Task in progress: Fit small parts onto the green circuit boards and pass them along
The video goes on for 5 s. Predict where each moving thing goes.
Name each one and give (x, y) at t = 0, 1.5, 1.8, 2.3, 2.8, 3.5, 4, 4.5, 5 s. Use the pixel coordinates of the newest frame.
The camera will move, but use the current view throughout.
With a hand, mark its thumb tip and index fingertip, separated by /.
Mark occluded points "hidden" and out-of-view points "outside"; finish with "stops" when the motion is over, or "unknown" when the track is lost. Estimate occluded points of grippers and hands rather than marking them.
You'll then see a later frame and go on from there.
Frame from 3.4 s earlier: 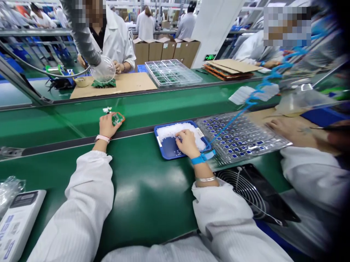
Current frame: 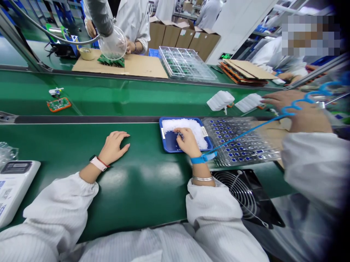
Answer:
right hand: (180, 136)/(173, 131) (185, 137)/(179, 132) (184, 137)/(178, 134) (184, 137)/(179, 132) (183, 137)/(177, 132) (181, 138)/(175, 132) (180, 138)/(173, 132) (179, 137)/(173, 132) (180, 134)/(179, 136)

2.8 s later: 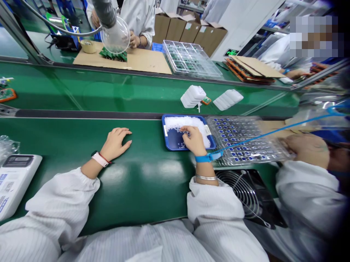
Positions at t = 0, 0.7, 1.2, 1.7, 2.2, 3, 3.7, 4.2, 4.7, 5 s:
green circuit board in orange frame: (206, 100) (206, 100) (206, 100) (206, 100) (206, 100) (206, 100) (206, 100) (206, 100) (153, 90) (159, 101)
left hand: (131, 141)/(132, 134) (131, 141)/(132, 135) (131, 141)/(132, 135) (131, 141)/(132, 135) (131, 141)/(131, 135) (132, 142)/(133, 135) (134, 141)/(134, 133) (148, 119)/(148, 115) (155, 99)/(148, 88) (149, 114)/(155, 96)
right hand: (186, 135)/(179, 130) (184, 136)/(177, 130) (183, 136)/(176, 130) (182, 135)/(175, 130) (182, 132)/(181, 134) (174, 132)/(173, 135) unknown

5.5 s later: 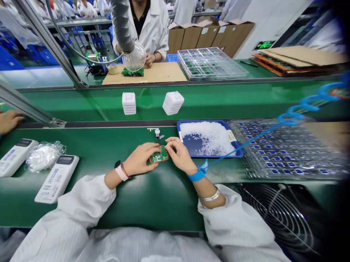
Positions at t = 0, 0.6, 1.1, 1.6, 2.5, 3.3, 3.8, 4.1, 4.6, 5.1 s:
green circuit board in orange frame: (159, 155) (152, 157) (153, 157) (152, 156) (151, 157) (152, 159) (149, 128) (148, 99) (140, 106) (140, 106)
left hand: (156, 165)/(164, 153) (160, 151)/(161, 153) (158, 150)/(159, 153) (159, 152)/(160, 150) (160, 153)/(161, 154) (157, 153)/(158, 154) (154, 124)/(155, 124) (152, 106)/(144, 94) (150, 116)/(146, 124) (146, 142)/(136, 149)
right hand: (168, 145)/(168, 149) (162, 151)/(162, 154) (163, 152)/(162, 155) (192, 137)/(192, 140) (162, 152)/(162, 155) (162, 153)/(162, 157) (190, 136)/(189, 138) (190, 136)/(189, 138) (197, 135)/(196, 136) (197, 140)/(190, 137)

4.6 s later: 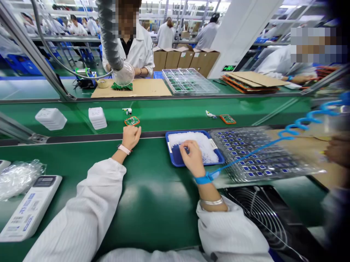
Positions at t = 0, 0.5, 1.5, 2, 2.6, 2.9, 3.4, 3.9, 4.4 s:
left hand: (140, 128)/(136, 137) (137, 155)/(126, 163) (138, 157)/(129, 164) stops

